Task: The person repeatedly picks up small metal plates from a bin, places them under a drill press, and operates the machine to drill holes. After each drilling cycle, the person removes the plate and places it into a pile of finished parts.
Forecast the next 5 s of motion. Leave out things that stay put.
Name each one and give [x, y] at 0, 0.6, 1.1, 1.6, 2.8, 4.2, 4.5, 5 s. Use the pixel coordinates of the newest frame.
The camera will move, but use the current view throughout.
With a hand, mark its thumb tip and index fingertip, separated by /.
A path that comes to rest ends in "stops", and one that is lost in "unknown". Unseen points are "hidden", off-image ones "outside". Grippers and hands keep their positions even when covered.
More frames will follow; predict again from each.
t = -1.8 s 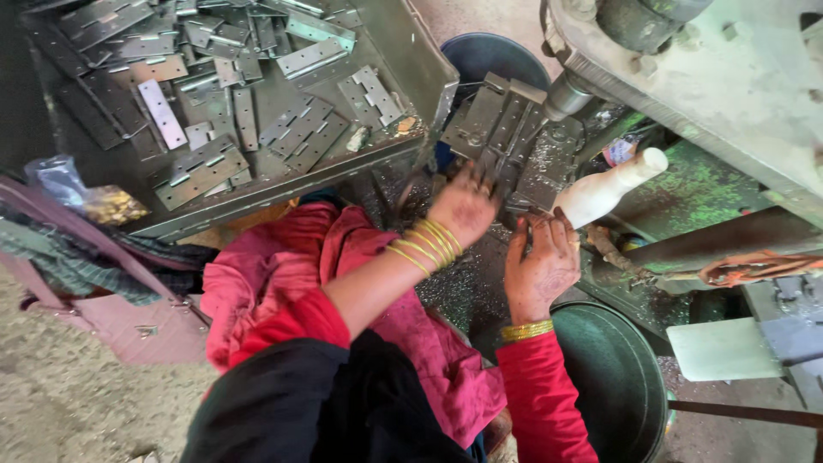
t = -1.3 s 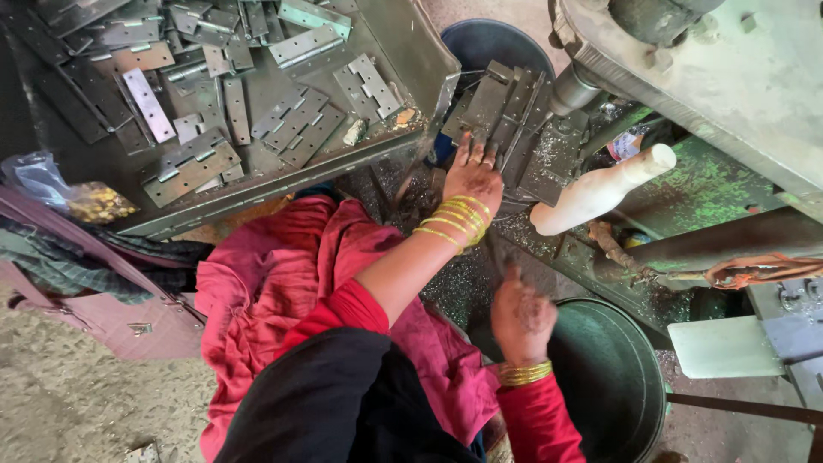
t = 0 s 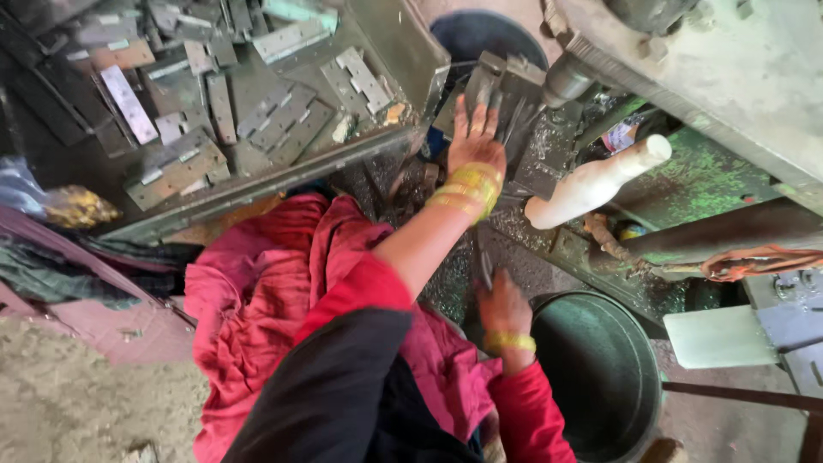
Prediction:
bent metal feed lever: [484, 257] [472, 265] [470, 265] [474, 268] hidden [463, 266] [477, 250] [472, 260]
dark steel hinge: [508, 122] [512, 110] [510, 101] [518, 94] [534, 133] [505, 127] [508, 124] [517, 110]
left hand: [484, 161]/[479, 158] [502, 142]/[486, 139] [495, 144]/[484, 142] [506, 124]/[497, 112] [538, 145]/[542, 135] [487, 159]/[480, 151] [483, 156]/[476, 149] [494, 145]/[487, 139]
right hand: [475, 286]/[494, 283] [468, 288]/[482, 289] [461, 290]/[474, 292] [471, 288]/[486, 292] [505, 231]/[517, 220] [454, 291]/[465, 291] [472, 276]/[488, 269] [466, 285]/[475, 285]

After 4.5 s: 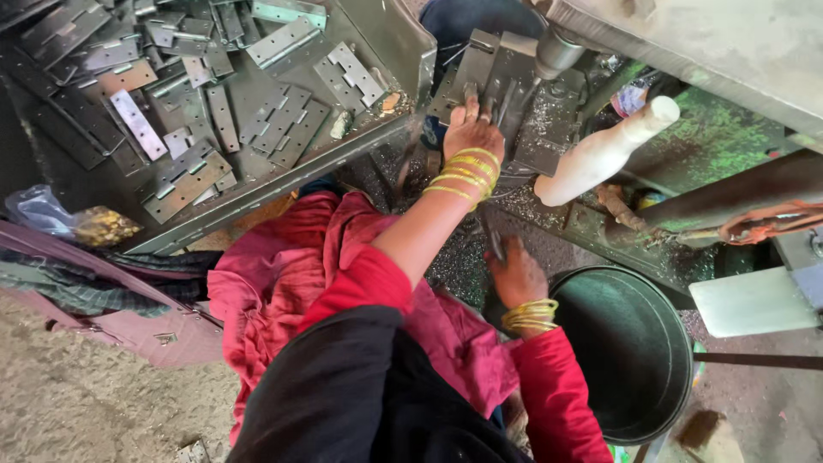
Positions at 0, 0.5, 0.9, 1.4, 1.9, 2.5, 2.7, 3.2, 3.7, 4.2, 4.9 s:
bent metal feed lever: [491, 234] [487, 244] [492, 242] [493, 243] [508, 185] [514, 193] [508, 191] [509, 191] [504, 184] [493, 190] [477, 247]
dark steel hinge: [505, 103] [515, 86] [510, 77] stops
grey steel hinge: [274, 117] [274, 117] [274, 117] [274, 117] [295, 116] [294, 106] [295, 101] [296, 92] [286, 109] [456, 140] [497, 114]
left hand: [488, 138]/[481, 131] [498, 125]/[492, 120] [488, 134]/[484, 121] [479, 133]/[484, 109] [328, 130]/[285, 114] [290, 98]/[286, 96] [293, 100]/[289, 97] [302, 94]/[298, 90] [273, 95]/[279, 111] [433, 142]/[433, 133] [480, 150]/[477, 147]
right hand: [489, 260]/[504, 252] [483, 269]/[492, 269] [483, 267]/[495, 261] [485, 266]/[496, 259] [541, 171]/[552, 165] [543, 177]/[555, 177] [543, 180]/[555, 177] [542, 178]/[552, 179] [534, 175]/[545, 171] [517, 177]/[526, 177] [471, 271]/[489, 262]

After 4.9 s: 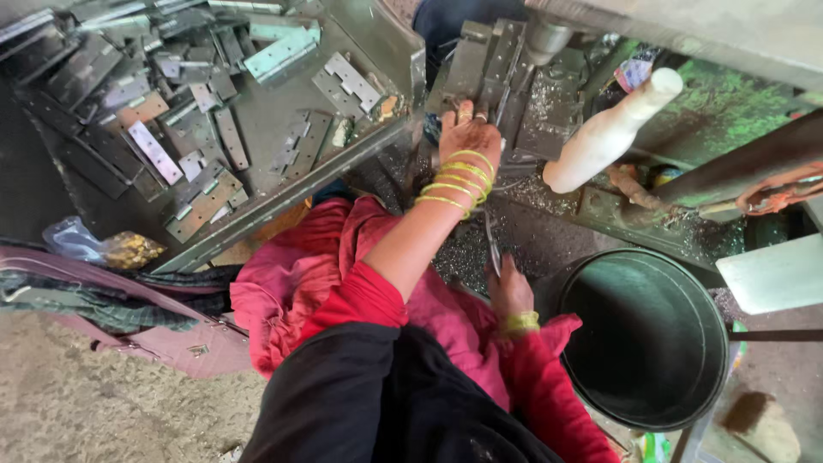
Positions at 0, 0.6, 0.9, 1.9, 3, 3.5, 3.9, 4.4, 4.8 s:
bent metal feed lever: [491, 240] [494, 239] [494, 240] [494, 243] [507, 206] [498, 239] stops
grey steel hinge: [495, 105] [496, 103] [504, 92] [502, 56] [493, 126] [495, 106] [492, 110] [507, 93] [509, 75]
left hand: [485, 143]/[481, 140] [483, 152]/[480, 148] [493, 132]/[487, 128] [501, 102]/[497, 92] [503, 160]/[485, 159] [492, 137]/[487, 132] [479, 149]/[477, 143] [494, 122]/[489, 132] [500, 116]/[495, 111]
right hand: [487, 265]/[505, 254] [485, 269]/[499, 267] [494, 265]/[506, 260] [490, 271]/[499, 269] [510, 214]/[518, 202] [493, 262]/[507, 249] [495, 258]/[509, 262] [493, 271]/[506, 266] [497, 267]/[508, 263]

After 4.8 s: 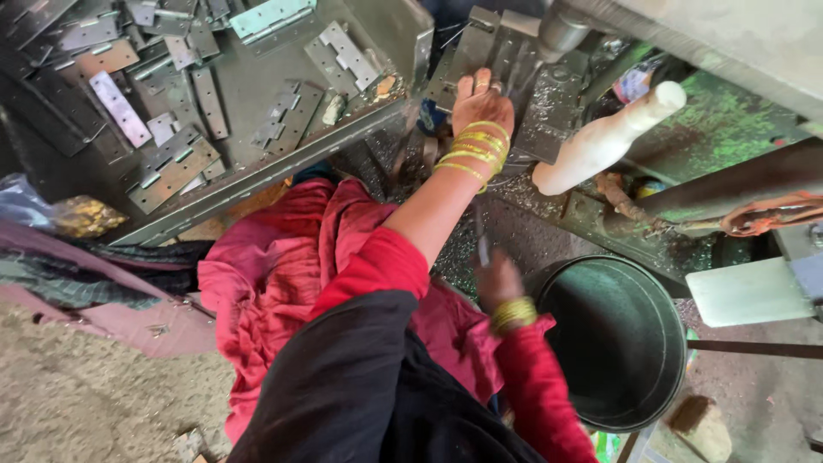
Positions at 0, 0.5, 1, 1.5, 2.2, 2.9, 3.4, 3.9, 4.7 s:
bent metal feed lever: [481, 235] [475, 245] [498, 210] [507, 171] [513, 173] [500, 177] [501, 196] [480, 240] [486, 236]
grey steel hinge: [512, 69] [513, 46] [510, 62] [510, 62] [510, 62] [510, 62] [510, 62] [510, 62] hidden
grey steel hinge: [289, 118] [289, 118] [289, 118] [302, 97] [287, 105] [382, 103] [490, 118] [483, 107] [503, 83]
left hand: [495, 110]/[491, 105] [502, 94]/[491, 84] [400, 132]/[402, 114] [303, 109]/[291, 97] [288, 119]/[275, 122] [348, 88]/[353, 75] [483, 168]/[512, 132] [483, 141]/[483, 134] [490, 119]/[487, 122]
right hand: [476, 263]/[487, 260] [472, 266]/[483, 262] [524, 226]/[534, 216] [559, 162]/[561, 156] [570, 157]/[576, 151] [538, 170]/[544, 164] [515, 220]/[524, 205] [471, 265]/[487, 266] [481, 258]/[494, 262]

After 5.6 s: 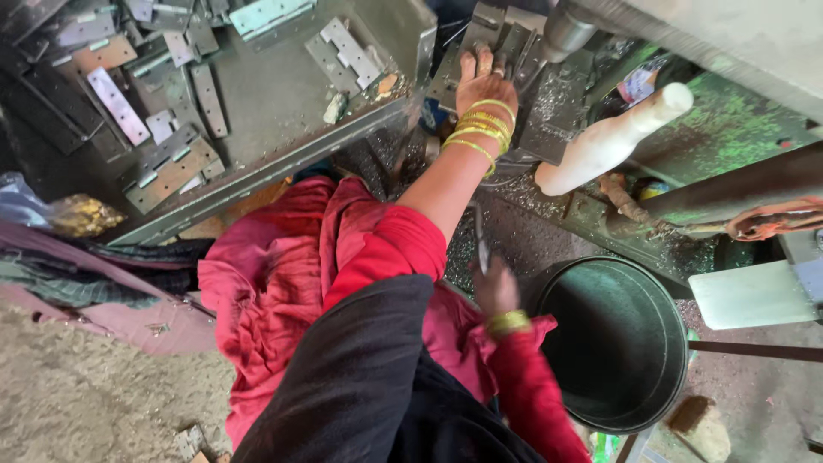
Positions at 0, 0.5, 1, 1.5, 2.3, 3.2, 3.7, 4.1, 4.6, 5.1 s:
bent metal feed lever: [480, 239] [474, 239] [490, 200] [508, 212] [476, 229] [486, 227] [490, 229] [486, 231] [482, 229] [478, 236]
grey steel hinge: [517, 54] [522, 40] [493, 133] [512, 104] [496, 99] [515, 78] [519, 58] [518, 50] stops
left hand: [499, 105]/[497, 88] [504, 94]/[499, 82] [456, 161]/[468, 143] [517, 109]/[507, 103] [475, 135]/[475, 128] [489, 113]/[485, 114] [489, 118]/[483, 112] [492, 94]/[486, 74] [503, 79]/[498, 59] [498, 88]/[490, 69]
right hand: [478, 256]/[493, 260] [466, 264]/[476, 266] [503, 207]/[518, 191] [521, 200]/[539, 186] [467, 256]/[478, 257] [479, 251]/[495, 256] [481, 252]/[499, 256] [480, 254]/[488, 252] [474, 253]/[491, 248] [472, 260]/[488, 262]

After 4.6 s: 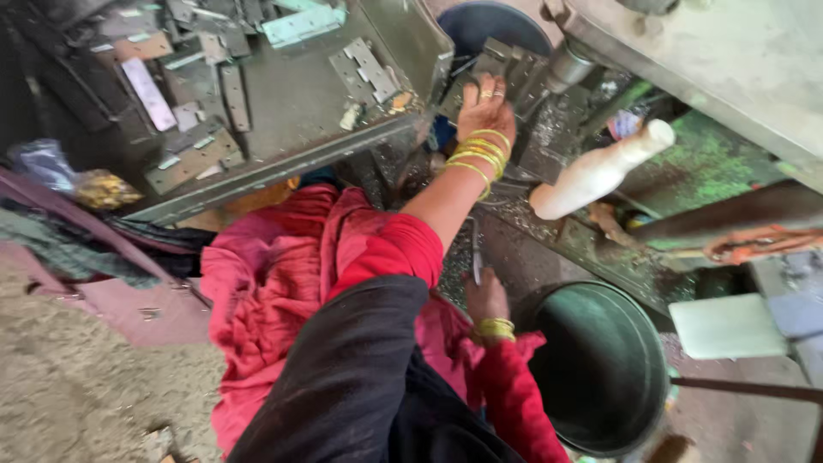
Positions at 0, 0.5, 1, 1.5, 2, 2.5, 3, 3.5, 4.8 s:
bent metal feed lever: [476, 251] [471, 257] [482, 218] [486, 213] [488, 218] [484, 228] [478, 251] [484, 244] [476, 260]
light grey steel hinge: [364, 72] [364, 72] [362, 71] [343, 55] [493, 134] [500, 120] [502, 123] [506, 117] [518, 78]
left hand: [506, 110]/[502, 93] [500, 119]/[494, 101] [412, 117]/[388, 82] [348, 53]/[330, 49] [480, 149]/[484, 119] [491, 157]/[489, 150] [482, 164]/[482, 156] [486, 154]/[482, 151] [508, 122]/[505, 110]
right hand: [466, 273]/[483, 270] [464, 280]/[479, 283] [507, 240]/[519, 237] [507, 229]/[517, 223] [498, 234]/[507, 228] [487, 243]/[503, 233] [470, 271]/[485, 273] [479, 267]/[491, 270] [469, 282]/[482, 285]

